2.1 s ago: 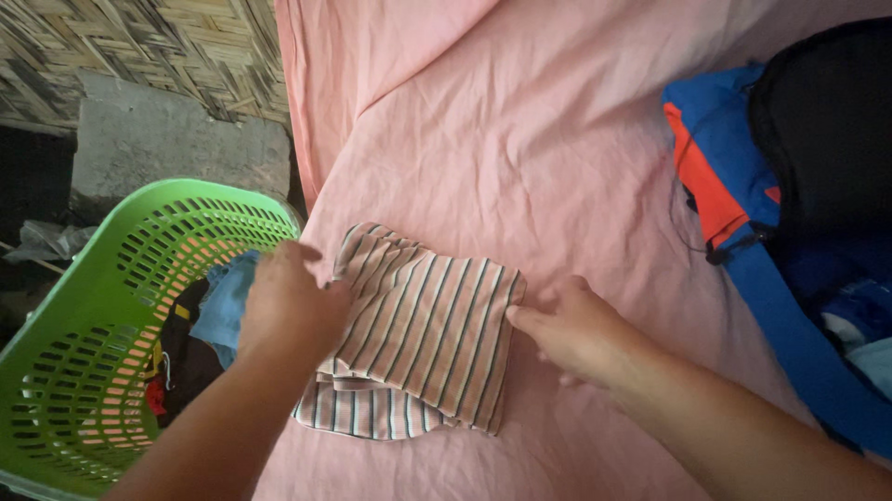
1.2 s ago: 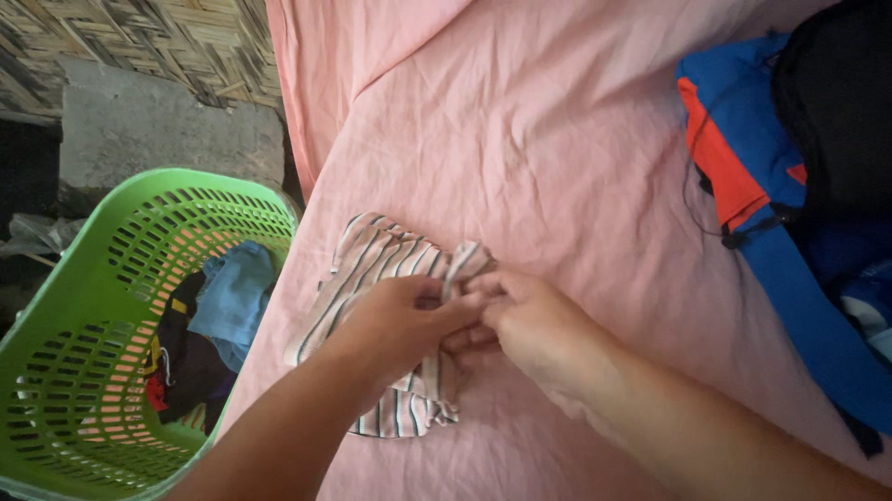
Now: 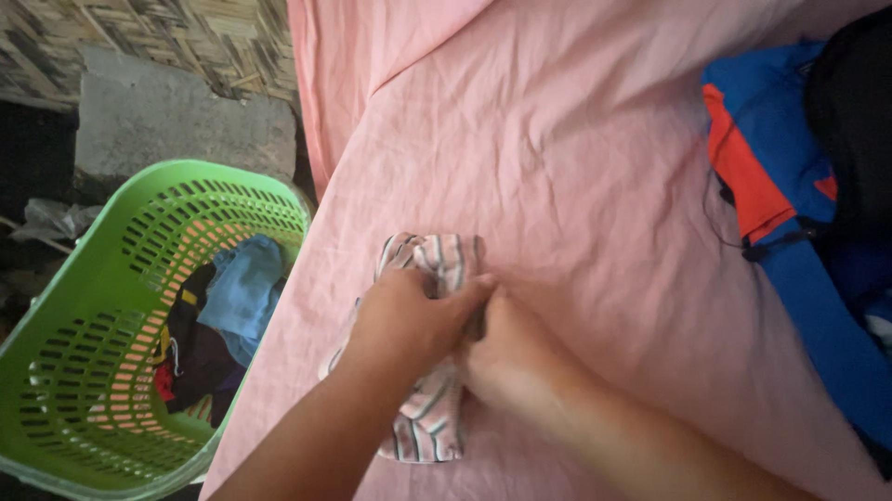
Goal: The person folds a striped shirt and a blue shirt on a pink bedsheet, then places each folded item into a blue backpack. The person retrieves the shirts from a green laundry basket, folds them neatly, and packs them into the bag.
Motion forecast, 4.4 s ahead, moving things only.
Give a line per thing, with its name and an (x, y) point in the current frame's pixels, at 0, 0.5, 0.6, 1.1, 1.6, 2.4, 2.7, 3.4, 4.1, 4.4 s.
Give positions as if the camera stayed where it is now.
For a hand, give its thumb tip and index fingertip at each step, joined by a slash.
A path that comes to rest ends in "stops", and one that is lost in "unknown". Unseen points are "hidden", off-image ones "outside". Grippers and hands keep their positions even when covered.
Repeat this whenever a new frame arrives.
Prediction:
pink striped shirt: (425, 348) (468, 348) (471, 342) (534, 303) (738, 245) outside outside outside outside outside
left hand: (483, 286)/(434, 313) (425, 272)/(466, 280) (438, 268)/(473, 276) (492, 215)/(522, 267) (699, 138)/(696, 190) outside outside outside outside outside
right hand: (444, 325)/(458, 313) (446, 277)/(436, 282) (440, 277)/(428, 287) (521, 250)/(512, 234) (789, 155)/(772, 135) outside outside outside outside outside

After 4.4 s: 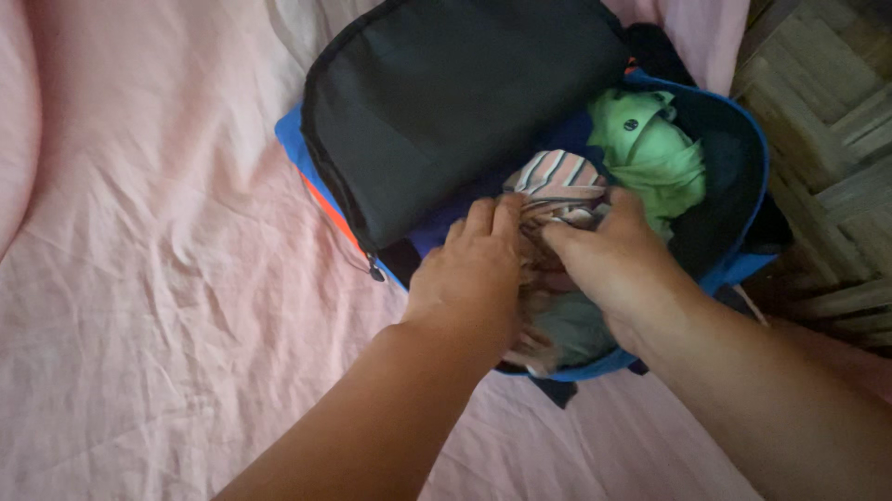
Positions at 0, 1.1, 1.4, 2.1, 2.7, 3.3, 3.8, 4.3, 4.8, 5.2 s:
pink striped shirt: (544, 237) (580, 222) (620, 206) (608, 190) (572, 254) (519, 249) (517, 257) (528, 239) (554, 200) (529, 207)
left hand: (522, 332)/(509, 204) (577, 206)/(553, 216) (628, 174)/(599, 199) (606, 185)/(555, 209) (552, 247)/(553, 232) (509, 312)/(499, 195) (513, 324)/(489, 217) (507, 306)/(510, 211) (530, 274)/(554, 185) (519, 279)/(517, 167)
right hand: (550, 227)/(586, 202) (604, 206)/(570, 221) (674, 170)/(599, 178) (684, 154)/(571, 176) (590, 193)/(554, 214) (523, 188)/(487, 210) (508, 212)/(488, 227) (530, 198)/(541, 198) (560, 190)/(582, 183) (541, 210)/(576, 135)

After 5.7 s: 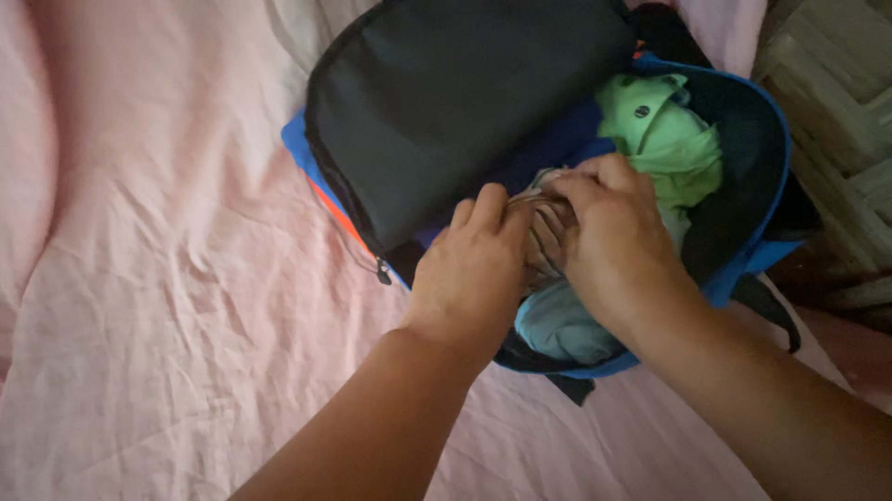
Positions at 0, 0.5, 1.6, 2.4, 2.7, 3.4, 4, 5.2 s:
pink striped shirt: (545, 234) (512, 348) stops
left hand: (519, 251)/(530, 209) (460, 261)/(476, 226) outside outside outside outside outside outside
right hand: (570, 222)/(548, 184) (512, 228)/(473, 196) outside outside outside outside outside outside

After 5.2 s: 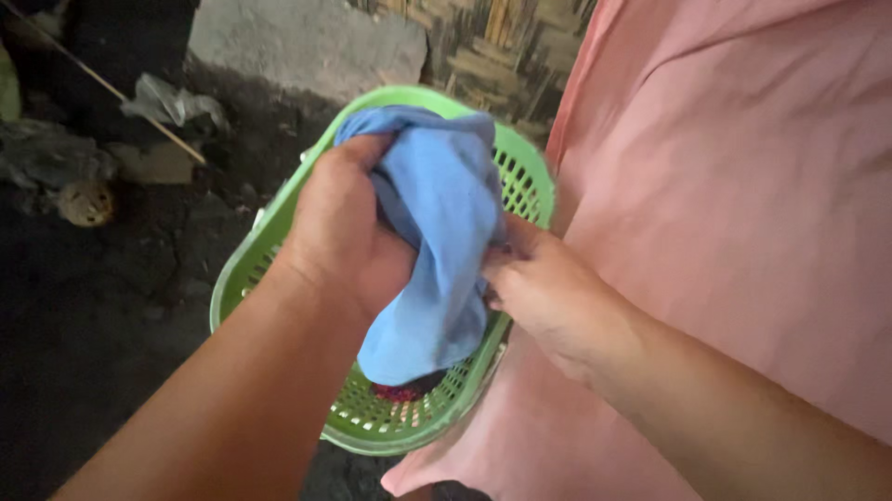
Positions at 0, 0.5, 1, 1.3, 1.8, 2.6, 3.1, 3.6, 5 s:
plain blue shirt: (435, 237) (617, 266) outside outside outside outside outside outside outside
left hand: (383, 133)/(441, 122) (683, 75)/(654, 110) outside outside unknown
right hand: (470, 255)/(448, 224) (720, 151)/(633, 158) outside outside unknown

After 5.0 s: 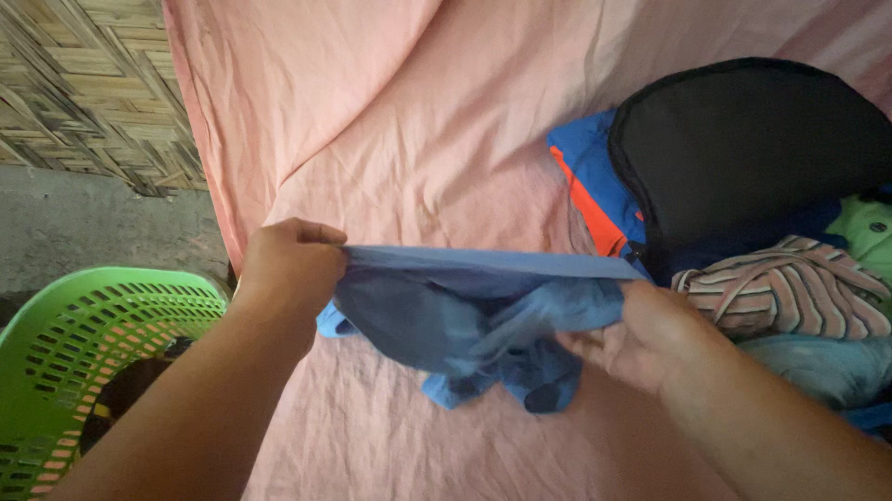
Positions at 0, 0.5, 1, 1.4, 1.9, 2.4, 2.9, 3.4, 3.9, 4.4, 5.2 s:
plain blue shirt: (467, 313) (453, 297) (461, 302) (465, 302) (482, 319) (484, 335) (492, 324) (498, 309) (495, 317) (495, 295) (484, 318)
left hand: (335, 262)/(342, 242) (293, 258)/(292, 246) (309, 258)/(324, 230) (310, 270)/(343, 245) (366, 295)/(384, 286) (472, 278)/(462, 276) (472, 290)/(472, 264) (489, 253)/(493, 254) (466, 266)/(464, 251) (377, 259)/(392, 244) (440, 283)/(449, 271)
right hand: (593, 266)/(561, 269) (613, 273)/(594, 254) (644, 288)/(623, 256) (653, 271)/(622, 245) (617, 274)/(602, 257) (488, 317)/(495, 242) (511, 268)/(518, 242) (535, 212)/(527, 200) (502, 263)/(504, 265) (535, 188)/(515, 204) (480, 245)/(470, 256)

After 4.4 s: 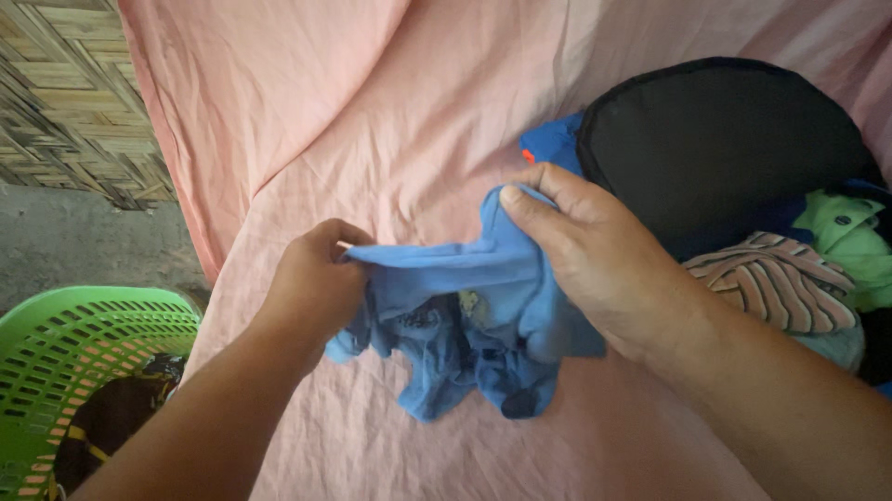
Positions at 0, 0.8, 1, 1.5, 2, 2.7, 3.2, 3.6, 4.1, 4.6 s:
plain blue shirt: (474, 299) (464, 323) (466, 310) (470, 293) (471, 289) (424, 196) (430, 328) (410, 340) (425, 346) (423, 349)
left hand: (357, 268)/(372, 252) (421, 289)/(430, 277) (416, 260)/(427, 256) (438, 311)/(434, 269) (391, 297)/(393, 256) (342, 209)/(369, 160) (318, 410)/(337, 365) (383, 330)/(378, 315) (358, 403)/(348, 347) (353, 376)/(312, 358)
right hand: (506, 193)/(489, 209) (453, 251)/(445, 262) (458, 294)/(460, 276) (497, 265)/(475, 249) (497, 294)/(481, 245) (565, 228)/(525, 186) (569, 376)/(556, 349) (515, 315)/(517, 320) (598, 364)/(578, 338) (555, 340)/(538, 305)

